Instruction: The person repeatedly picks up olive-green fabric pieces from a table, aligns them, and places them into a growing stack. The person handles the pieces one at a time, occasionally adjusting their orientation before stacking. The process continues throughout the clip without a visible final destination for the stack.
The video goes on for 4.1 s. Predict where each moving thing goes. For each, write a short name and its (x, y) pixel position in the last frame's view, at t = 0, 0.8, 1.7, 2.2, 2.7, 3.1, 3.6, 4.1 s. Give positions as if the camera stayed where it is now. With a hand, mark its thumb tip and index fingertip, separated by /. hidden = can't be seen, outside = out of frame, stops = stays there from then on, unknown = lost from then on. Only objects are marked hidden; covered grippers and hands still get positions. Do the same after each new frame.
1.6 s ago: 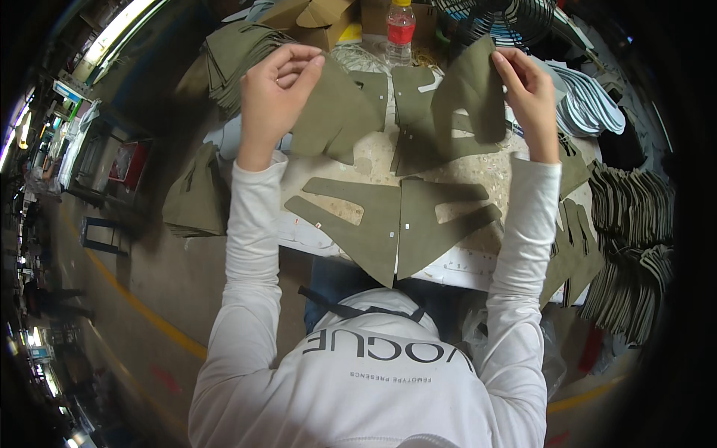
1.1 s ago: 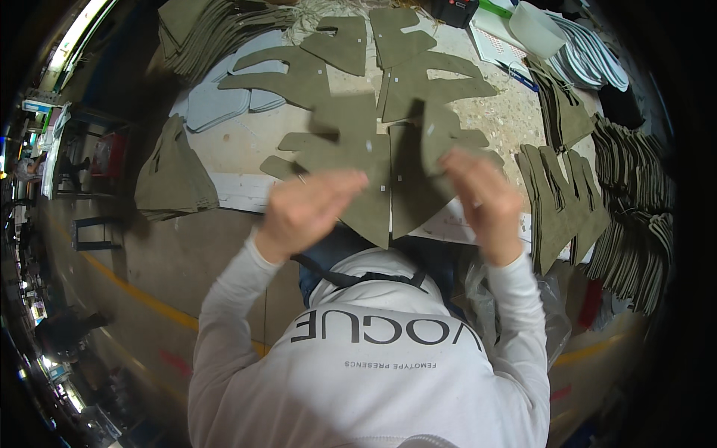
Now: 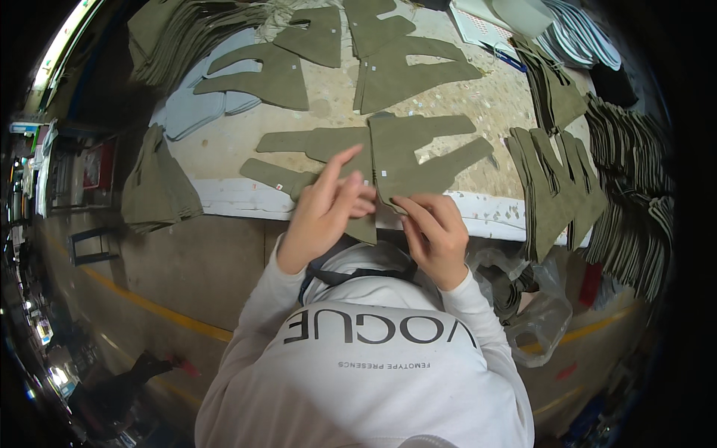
small olive fabric piece: (334, 151) (364, 165) (373, 169) (477, 161) hidden hidden hidden hidden
small olive fabric piece: (399, 162) (268, 174) (276, 189) (354, 187) (350, 187) hidden hidden hidden
large forked olive fabric piece: (297, 177) (362, 203) (318, 186) (437, 182) (407, 149) (370, 181) outside (157, 21)
large forked olive fabric piece: (443, 168) (317, 183) (274, 216) (397, 194) (350, 230) (345, 235) hidden hidden
left hand: (364, 183)/(359, 153) (251, 184)/(252, 149) (256, 187)/(263, 167) (332, 212)/(331, 174) (331, 203)/(331, 167) (341, 206)/(343, 164) outside (130, 49)/(115, 39)
right hand: (403, 221)/(399, 200) (384, 179)/(380, 134) (403, 176)/(390, 135) (511, 171)/(496, 130) (387, 198)/(375, 152) (378, 170)/(369, 139) (431, 127)/(426, 114) (432, 125)/(427, 112)

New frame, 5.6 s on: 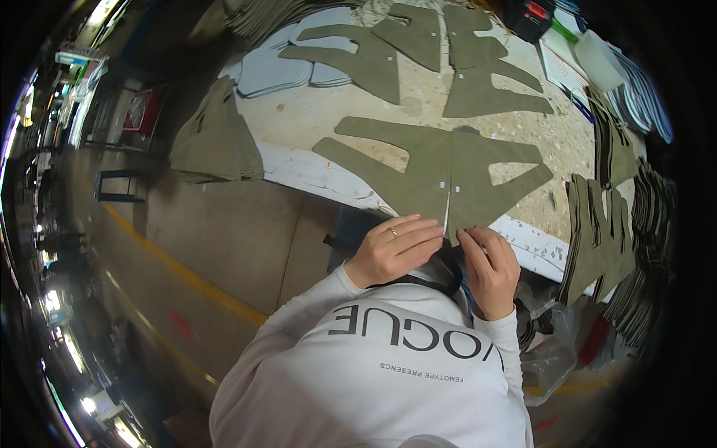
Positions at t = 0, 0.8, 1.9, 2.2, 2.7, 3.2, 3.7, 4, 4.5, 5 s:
large forked olive fabric piece: (419, 174) (423, 174) (423, 174) (423, 174) (423, 174) (424, 151) (428, 153) (427, 154) (426, 157) (424, 177)
tiny white and red sticker: hidden hidden hidden hidden (411, 85) (359, 169) stops
left hand: (428, 249)/(437, 239) (519, 83)/(519, 73) (543, 67)/(541, 63) (533, 44)/(530, 37) (336, 158)/(316, 139) (349, 152)/(339, 137) (348, 151)/(339, 141) (345, 148)/(337, 137) (341, 145)/(332, 137) (337, 78)/(336, 72)
right hand: (470, 250)/(465, 231) (599, 43)/(593, 35) (552, 66)/(553, 66) (556, 54)/(553, 53) (419, 83)/(413, 81) (366, 166)/(368, 162) (360, 172)/(368, 163) (367, 174)/(366, 166) (368, 179)/(367, 171) (460, 73)/(462, 65)

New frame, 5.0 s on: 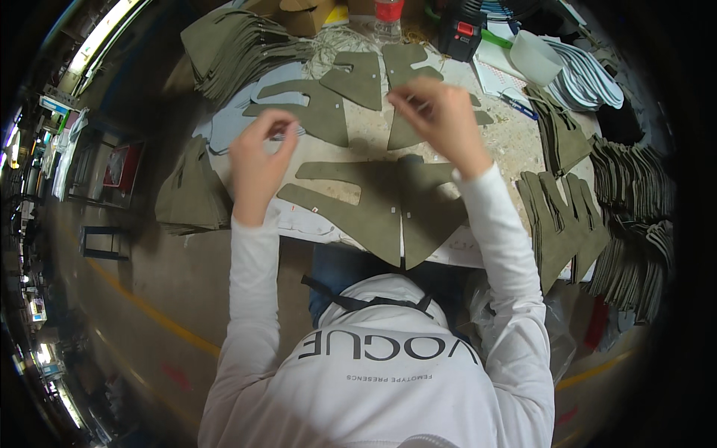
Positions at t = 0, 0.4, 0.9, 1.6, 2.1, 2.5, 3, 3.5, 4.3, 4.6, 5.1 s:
large forked olive fabric piece: (375, 207) (375, 207) (375, 207) (375, 207) (343, 216) (336, 210) (336, 210) (422, 239) (353, 216) (359, 214) (516, 172)
large forked olive fabric piece: (426, 211) (426, 211) (426, 211) (426, 211) (458, 210) (458, 216) (337, 213) (357, 217) (315, 236) (310, 236) (380, 220)
small olive fabric piece: (360, 80) (363, 73) (325, 103) (375, 192) (378, 201) (367, 190) (367, 190) (444, 217) (411, 197) (411, 198) hidden
small olive fabric piece: (404, 64) (403, 67) (470, 86) (426, 190) (422, 202) (431, 203) (303, 198) (325, 200) (323, 190) (327, 183) (341, 214)
tiny white and red sticker: (315, 209) (315, 209) (315, 209) (315, 209) (315, 209) (315, 209) hidden hidden (355, 224) (359, 223) hidden
left hand: (292, 131)/(290, 126) (362, 101)/(365, 91) (301, 55)/(301, 49) (369, 242)/(382, 230) (381, 256)/(390, 243) (417, 218)/(421, 187) (285, 199)/(292, 174) (311, 203)/(312, 175) (295, 210)/(295, 185) (310, 205)/(314, 181) (321, 227)/(321, 197)
right hand: (395, 108)/(396, 100) (407, 100)/(400, 89) (490, 44)/(486, 36) (435, 250)/(430, 234) (422, 272)/(417, 253) (431, 264)/(431, 246) (416, 212)/(427, 172) (464, 229)/(461, 186) (434, 196)/(422, 161) (439, 213)/(431, 182) (550, 186)/(541, 147)

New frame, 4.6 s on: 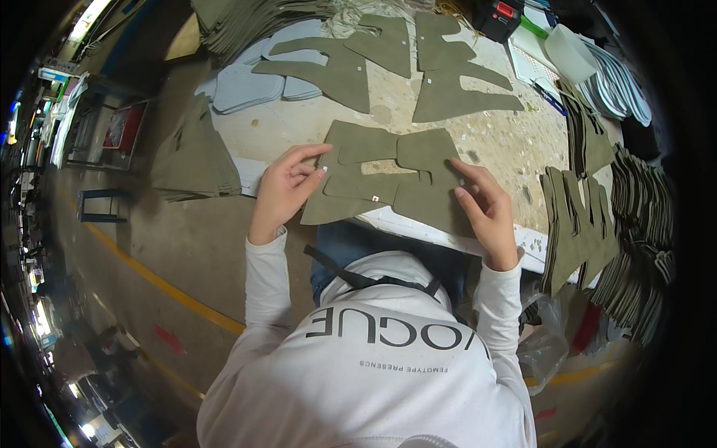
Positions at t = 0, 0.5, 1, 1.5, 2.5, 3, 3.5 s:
large forked olive fabric piece: (375, 188) (556, 172) (405, 157) (410, 181) (450, 212) (552, 205) (426, 151)
large forked olive fabric piece: (319, 207) (398, 196) (346, 236) (348, 231) (349, 220) (359, 217) (350, 237)
small olive fabric piece: (432, 177) hidden hidden hidden (498, 204) (565, 196) hidden
small olive fabric piece: (342, 151) (355, 186) (351, 189) (354, 187) (341, 184) (347, 183) (357, 190)
tiny white and red sticker: (375, 198) hidden hidden hidden (446, 220) hidden hidden
left hand: (321, 173)/(327, 148) (332, 198)/(335, 166) (332, 196)/(334, 159) (329, 193)/(331, 160) (320, 193)/(322, 159) (326, 193)/(328, 157) (332, 197)/(336, 160)
right hand: (460, 196)/(455, 162) (580, 192)/(578, 150) (383, 203)/(380, 161) (429, 185)/(408, 143) (516, 212)/(519, 187) (579, 213)/(577, 177) (397, 192)/(396, 153)

